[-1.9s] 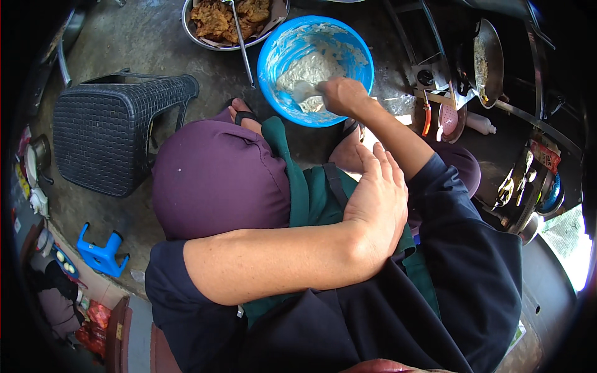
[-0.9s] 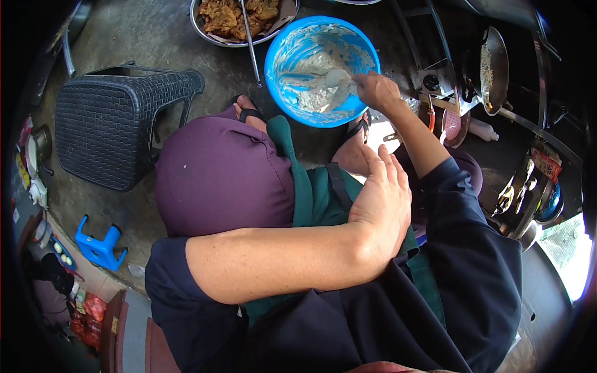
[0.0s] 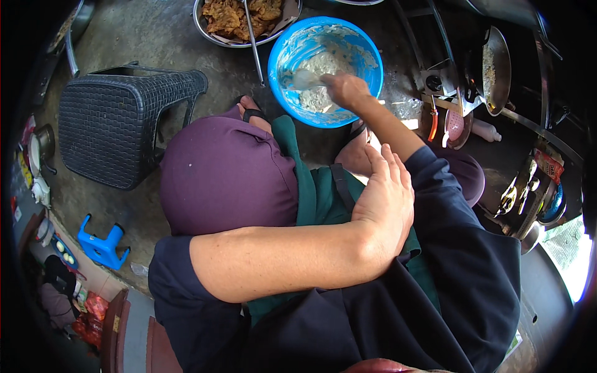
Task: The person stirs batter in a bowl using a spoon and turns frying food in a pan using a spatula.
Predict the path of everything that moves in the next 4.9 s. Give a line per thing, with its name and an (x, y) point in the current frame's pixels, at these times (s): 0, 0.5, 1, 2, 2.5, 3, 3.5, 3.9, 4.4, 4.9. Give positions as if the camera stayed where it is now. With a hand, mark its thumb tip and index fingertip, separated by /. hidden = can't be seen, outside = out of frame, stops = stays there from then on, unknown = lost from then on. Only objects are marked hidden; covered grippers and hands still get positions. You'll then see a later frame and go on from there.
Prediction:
large batter-coated spoon: (308, 80) (311, 88) (322, 71) (304, 61) (300, 78) (304, 64) (307, 61) (305, 74) (341, 58) (343, 60)
right hand: (332, 85)/(326, 82) (338, 92)/(330, 88) (342, 78)/(339, 75) (327, 70)/(320, 67) (322, 80)/(311, 75) (323, 76)/(315, 68) (328, 72)/(320, 69) (329, 81)/(322, 77) (360, 66)/(351, 64) (361, 66)/(356, 64)

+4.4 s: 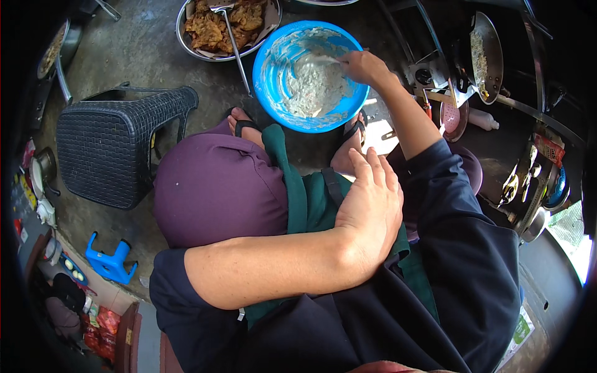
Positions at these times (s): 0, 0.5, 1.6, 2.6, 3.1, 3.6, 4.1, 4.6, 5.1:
large batter-coated spoon: (328, 60) (330, 61) (321, 56) (317, 47) (315, 52) (326, 42) (352, 46) (368, 51) (360, 46)
right hand: (348, 66)/(339, 65) (349, 66)/(344, 64) (340, 68)/(334, 62) (329, 68)/(327, 55) (330, 72)/(328, 59) (344, 60)/(341, 46) (380, 79)/(375, 60) (393, 93)/(390, 71) (385, 88)/(381, 67)

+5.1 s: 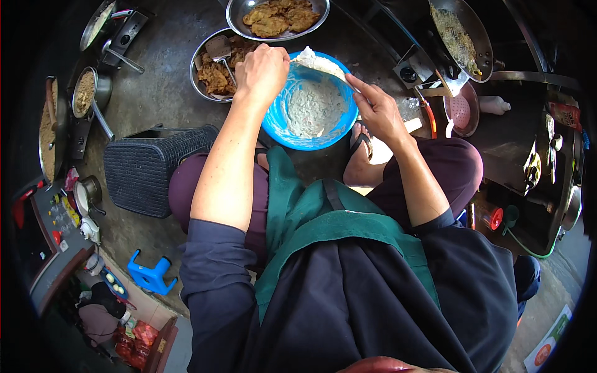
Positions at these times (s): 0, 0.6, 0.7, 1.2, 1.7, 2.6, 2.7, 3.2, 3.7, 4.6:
large batter-coated spoon: (324, 65) (327, 79) (320, 70) (301, 74) (309, 66) (304, 55) (312, 50) (301, 57) (308, 61) (294, 95)
left hand: (283, 63)/(282, 59) (277, 65)/(277, 61) (280, 69)/(280, 66) (290, 85)/(290, 81) (291, 91)/(292, 92) (303, 91)/(298, 78) (304, 88)/(299, 75) (309, 86)/(304, 79) (302, 78)/(298, 75) (405, 74)/(403, 65)
right hand: (356, 96)/(348, 78) (344, 98)/(339, 88) (334, 93)/(329, 85) (308, 89)/(303, 95) (314, 88)/(315, 92) (309, 82)/(307, 85) (313, 77)/(311, 79) (308, 89)/(304, 89) (310, 94)/(303, 88) (314, 129)/(316, 108)

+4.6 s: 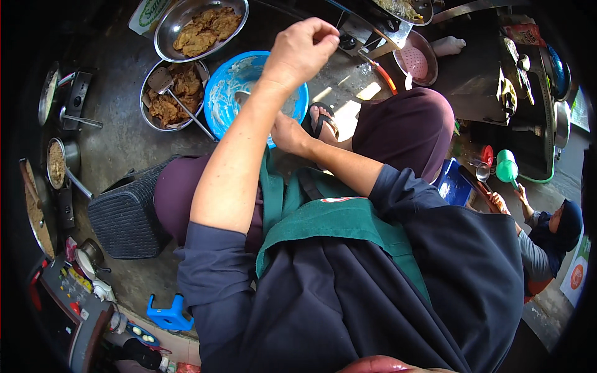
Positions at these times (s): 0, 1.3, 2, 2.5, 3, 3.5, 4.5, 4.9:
large batter-coated spoon: (243, 99) (262, 87) (245, 108) (254, 105) (275, 93) (273, 116) hidden hidden
left hand: (335, 39)/(331, 32) (305, 160)/(302, 150) (303, 161)/(298, 153) (306, 161)/(297, 143) (303, 156)/(301, 129) (295, 158)/(294, 146) (285, 120)/(283, 85) (281, 111)/(279, 71)
right hand: (272, 125)/(268, 104) (276, 93)/(269, 88) (267, 104)/(260, 101) (275, 99)/(270, 97) (297, 92)/(299, 91) (292, 138)/(289, 124) (207, 123)/(200, 97) (195, 116)/(190, 90)

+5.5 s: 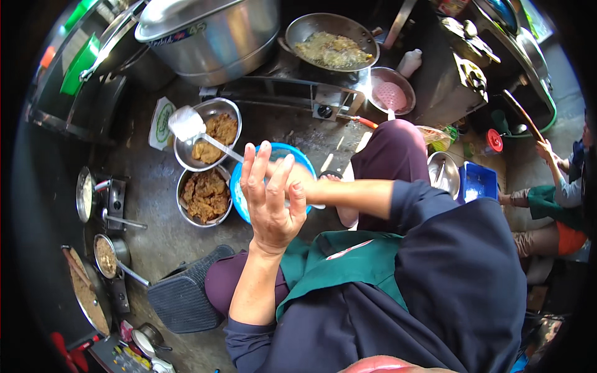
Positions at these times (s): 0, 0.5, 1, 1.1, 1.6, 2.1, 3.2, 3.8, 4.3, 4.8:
long-handled metal spatula: (220, 146) (393, 44) (369, 55) (366, 58) (363, 55) (360, 61) (367, 70) (370, 70) (365, 56) (363, 48)
left hand: (293, 181)/(286, 159) (373, 196)/(374, 161) (361, 194)/(363, 159) (360, 194)/(362, 159) unknown
right hand: (269, 181)/(258, 158) (405, 42)/(399, 40) (382, 39)/(381, 40) (381, 43)/(378, 44) (382, 53)/(380, 53) (382, 63)/(379, 63) (398, 90)/(393, 82) (402, 91)/(397, 83) (393, 72)/(389, 66) (394, 56)/(386, 53)

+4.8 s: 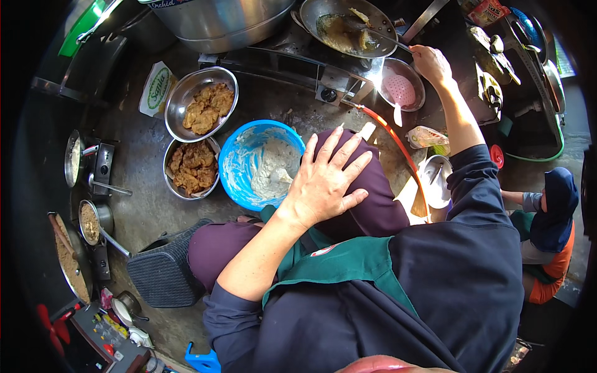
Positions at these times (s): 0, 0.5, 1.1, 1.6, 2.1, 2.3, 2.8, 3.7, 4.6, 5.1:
long-handled metal spatula: (384, 36) (399, 39) (389, 40) (380, 51) (379, 42) (380, 35) (384, 38) (391, 40) (373, 52) (379, 58)
pale yellow fritter mass: (343, 33) (347, 35) (348, 34) (360, 38) (367, 36) (366, 37) (356, 34) (354, 33) (348, 32) (346, 32)
left hand: (363, 192)/(368, 156) (362, 191)/(368, 155) (359, 192)/(366, 156) (355, 190)/(356, 152) (355, 189)/(357, 152) (356, 188)/(358, 151) (352, 190)/(359, 154) (362, 191)/(370, 157) (362, 191)/(371, 155) unknown
right hand: (415, 52)/(408, 47) (434, 58)/(427, 52) (428, 58)/(417, 50) (401, 77)/(393, 63) (409, 59)/(398, 49) (412, 53)/(398, 42) (416, 52)/(408, 44) (425, 37)/(419, 34) (401, 55)/(395, 52) (405, 72)/(399, 67)

